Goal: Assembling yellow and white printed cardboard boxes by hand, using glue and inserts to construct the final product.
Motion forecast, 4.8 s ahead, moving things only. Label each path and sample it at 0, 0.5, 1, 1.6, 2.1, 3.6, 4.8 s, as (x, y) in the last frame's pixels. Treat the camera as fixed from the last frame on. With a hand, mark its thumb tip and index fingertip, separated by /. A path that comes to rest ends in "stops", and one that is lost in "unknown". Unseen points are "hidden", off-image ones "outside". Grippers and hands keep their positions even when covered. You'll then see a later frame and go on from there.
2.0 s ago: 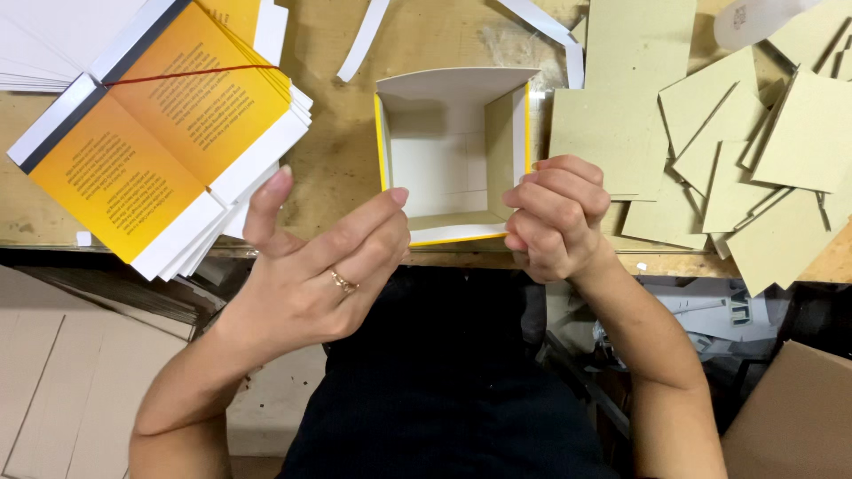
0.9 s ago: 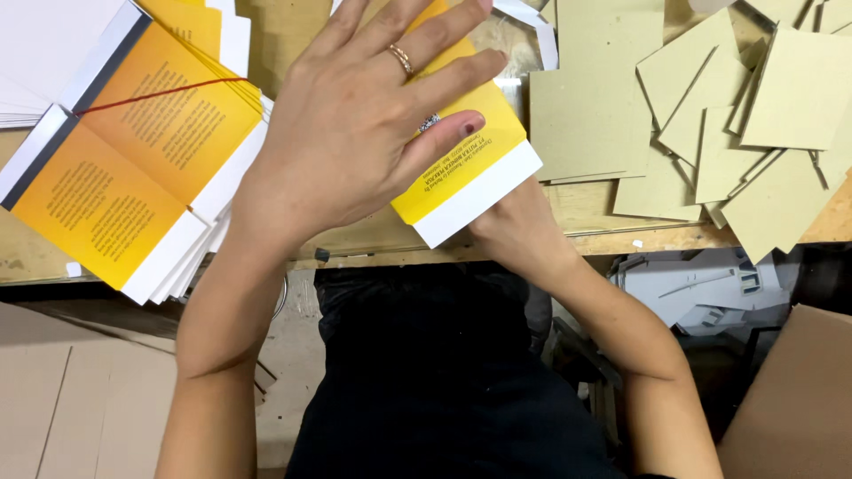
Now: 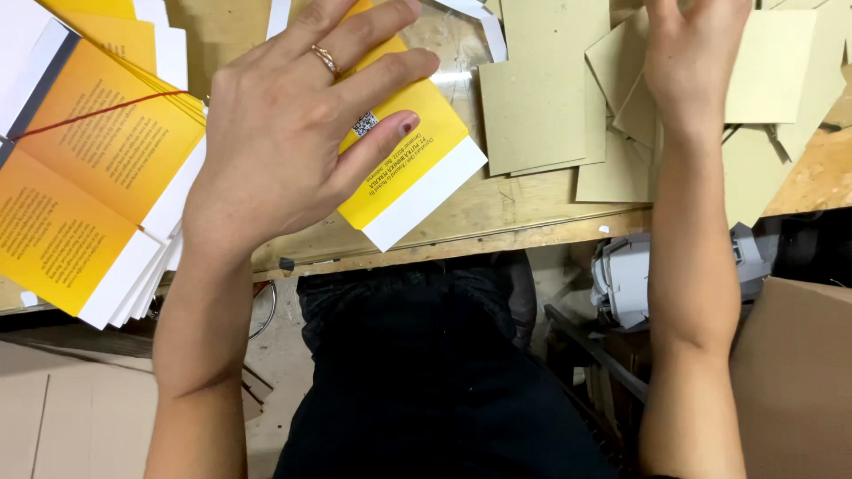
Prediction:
yellow and white printed box: (393, 140) (387, 139) (399, 145) (398, 144) (399, 143) (395, 147) (403, 155)
translucent glue bottle: (580, 175) (570, 239) (461, 251) (512, 211) (480, 240) hidden hidden
right hand: outside (596, 235)/(597, 222) (438, 231)/(448, 227) (491, 189)/(500, 187) (459, 217)/(461, 216) unknown

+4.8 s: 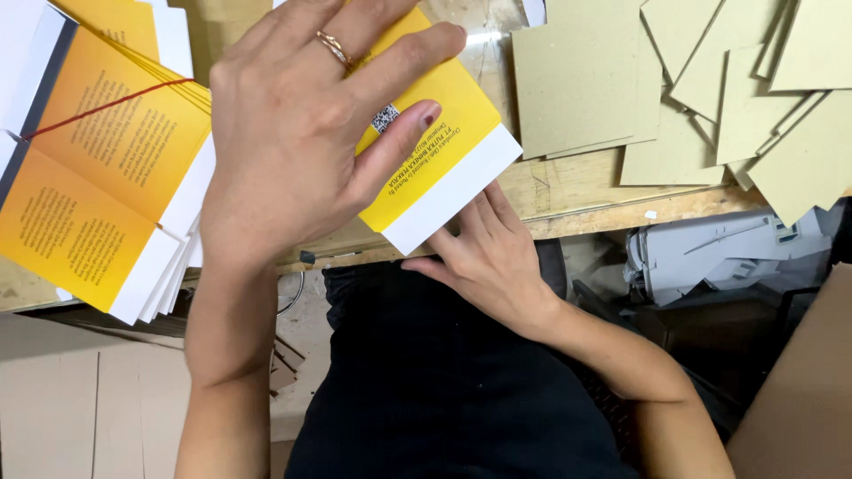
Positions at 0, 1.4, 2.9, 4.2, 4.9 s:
yellow and white printed box: (423, 140) (412, 131) (400, 128) (412, 150) (408, 149)
beige cardboard insert: hidden hidden hidden (802, 17) outside
left hand: (439, 85)/(447, 35) (416, 69)/(451, 38) (413, 68)/(448, 31) (424, 240)/(330, 99) (415, 223)/(342, 95)
right hand: (401, 264)/(422, 206) (390, 228)/(412, 204) (388, 203)/(419, 168) outside outside

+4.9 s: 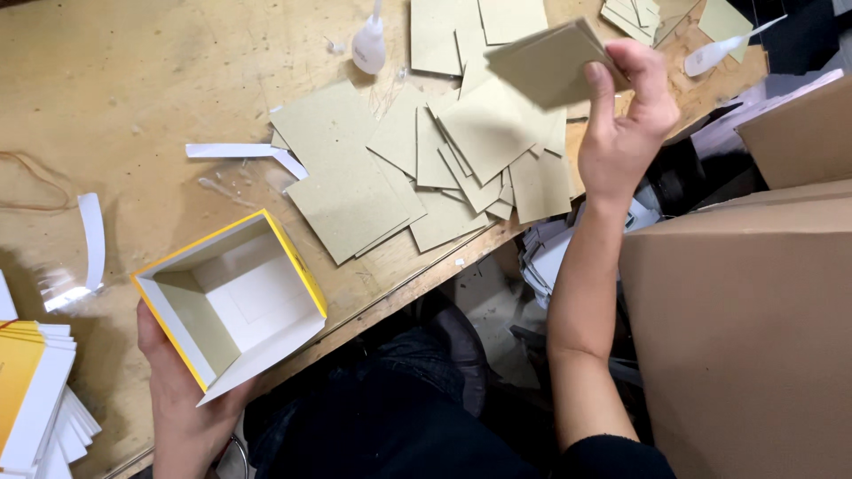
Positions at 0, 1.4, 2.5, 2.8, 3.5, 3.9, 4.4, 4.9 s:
yellow and white printed box: (229, 303) (215, 278) (196, 292) (214, 286) (198, 297) (219, 294) (237, 266) (222, 272)
beige cardboard insert: (552, 64) (322, 342) (311, 367) (317, 351) (404, 155) stops
beige cardboard insert: hidden (448, 149) (448, 149) (448, 149) (494, 126) (543, 146) (304, 339) (294, 356)
left hand: (260, 357)/(152, 288) (246, 330)/(142, 337) (233, 343)/(108, 340) (254, 339)/(112, 336) (192, 315)/(97, 299) (233, 326)/(101, 318) (266, 319)/(139, 308) (261, 326)/(114, 310)
right hand: (598, 55)/(603, 44) (342, 404)/(347, 344) (390, 351)/(339, 327) (408, 322)/(366, 316) (497, 150)/(546, 102) (592, 157)/(612, 153) (390, 394)/(383, 412) (386, 414)/(381, 426)

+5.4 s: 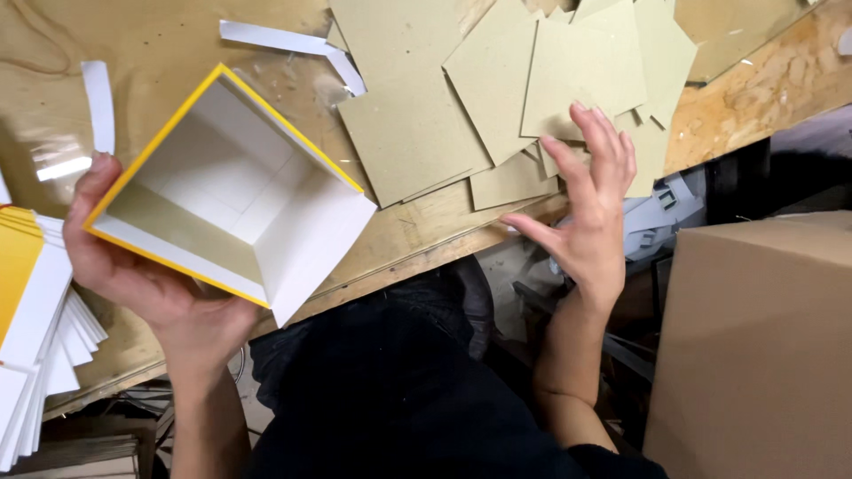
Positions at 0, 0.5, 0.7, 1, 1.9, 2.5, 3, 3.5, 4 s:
yellow and white printed box: (229, 197) (241, 202) (249, 204) (257, 207) (268, 214) (269, 216) (271, 219) (275, 211) (272, 209)
bunch of beige cardboard sheets: (442, 130) (442, 130) (442, 130) (442, 130) (520, 165) (689, 107) (778, 101) (645, 83) (593, 89)
left hand: (267, 240)/(89, 198) (275, 252)/(108, 195) (285, 256)/(106, 196) (284, 248)/(115, 208) (292, 265)/(125, 209) (297, 276)/(122, 216) (302, 289)/(130, 218) (302, 284)/(139, 208) (302, 276)/(140, 207)
right hand: (494, 210)/(542, 132) (547, 150)/(552, 127) (481, 224)/(507, 94) (473, 190)/(493, 95) (593, 188)/(583, 180) (728, 191)/(787, 193) outside (692, 110)/(721, 86) (707, 104)/(758, 60)

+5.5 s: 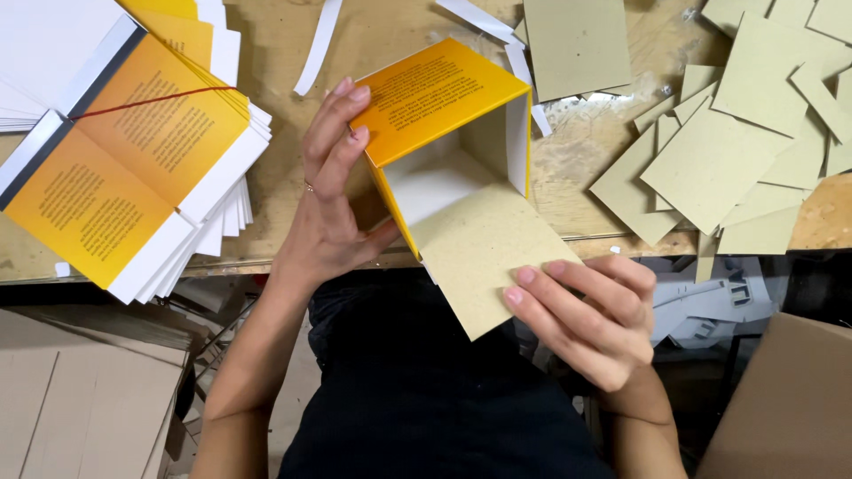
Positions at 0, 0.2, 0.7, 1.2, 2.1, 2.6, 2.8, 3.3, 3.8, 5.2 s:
yellow and white printed box: (442, 144) (444, 139) (453, 166) (446, 180) (451, 212) (451, 202) (441, 185) (451, 175) (439, 167) (458, 201)
beige cardboard insert: (495, 257) (479, 232) (461, 244) (459, 241) (455, 247) (442, 238) (419, 215) (428, 222) (439, 220) (457, 239)
left hand: (429, 205)/(364, 137) (429, 207)/(370, 147) (425, 227)/(371, 127) (411, 271)/(399, 204) (384, 216)/(349, 264) (396, 226)/(393, 233) (371, 246)/(388, 174) (416, 213)/(406, 156) (399, 200)/(405, 192) (449, 266)/(437, 258)
right hand: (514, 285)/(508, 286) (503, 266)/(489, 260) (509, 280)/(494, 239) (488, 241)/(495, 203) (516, 207)/(526, 218) (534, 295)/(460, 210) (493, 327)/(455, 224) (451, 338)/(427, 234) (493, 254)/(481, 244) (486, 264)/(503, 275)

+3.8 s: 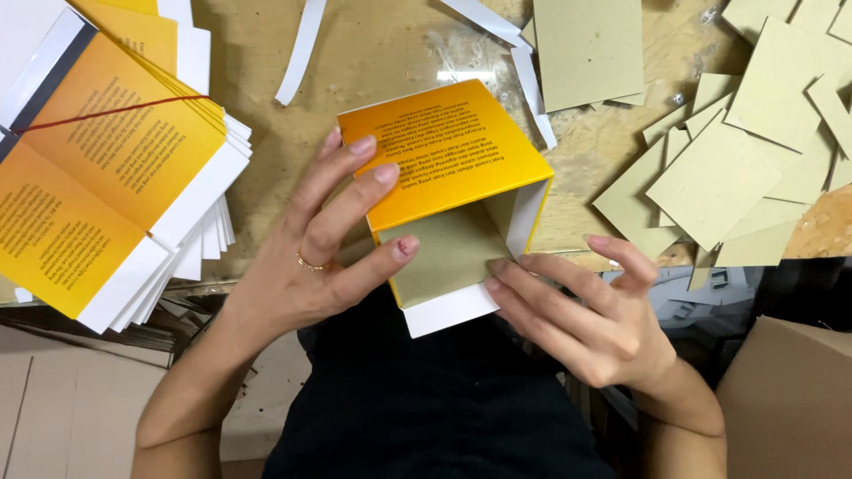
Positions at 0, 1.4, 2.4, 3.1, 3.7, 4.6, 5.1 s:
yellow and white printed box: (446, 200) (465, 231) (463, 218) (457, 225) (466, 224) (462, 218) (412, 165)
beige cardboard insert: (446, 258) (464, 274) (453, 260) (459, 268) (453, 267) (447, 266) hidden
left hand: (400, 228)/(411, 236) (455, 304)/(443, 298) (438, 305)/(446, 308) (453, 292)/(455, 297) (366, 287)/(406, 276) (413, 290)/(398, 295) (362, 267)/(408, 168)
right hand: (504, 296)/(491, 283) (493, 300)/(510, 308) (494, 316)/(477, 296) (505, 314)/(503, 288) (518, 323)/(517, 282) (443, 310)/(434, 286) (412, 254)/(405, 240)

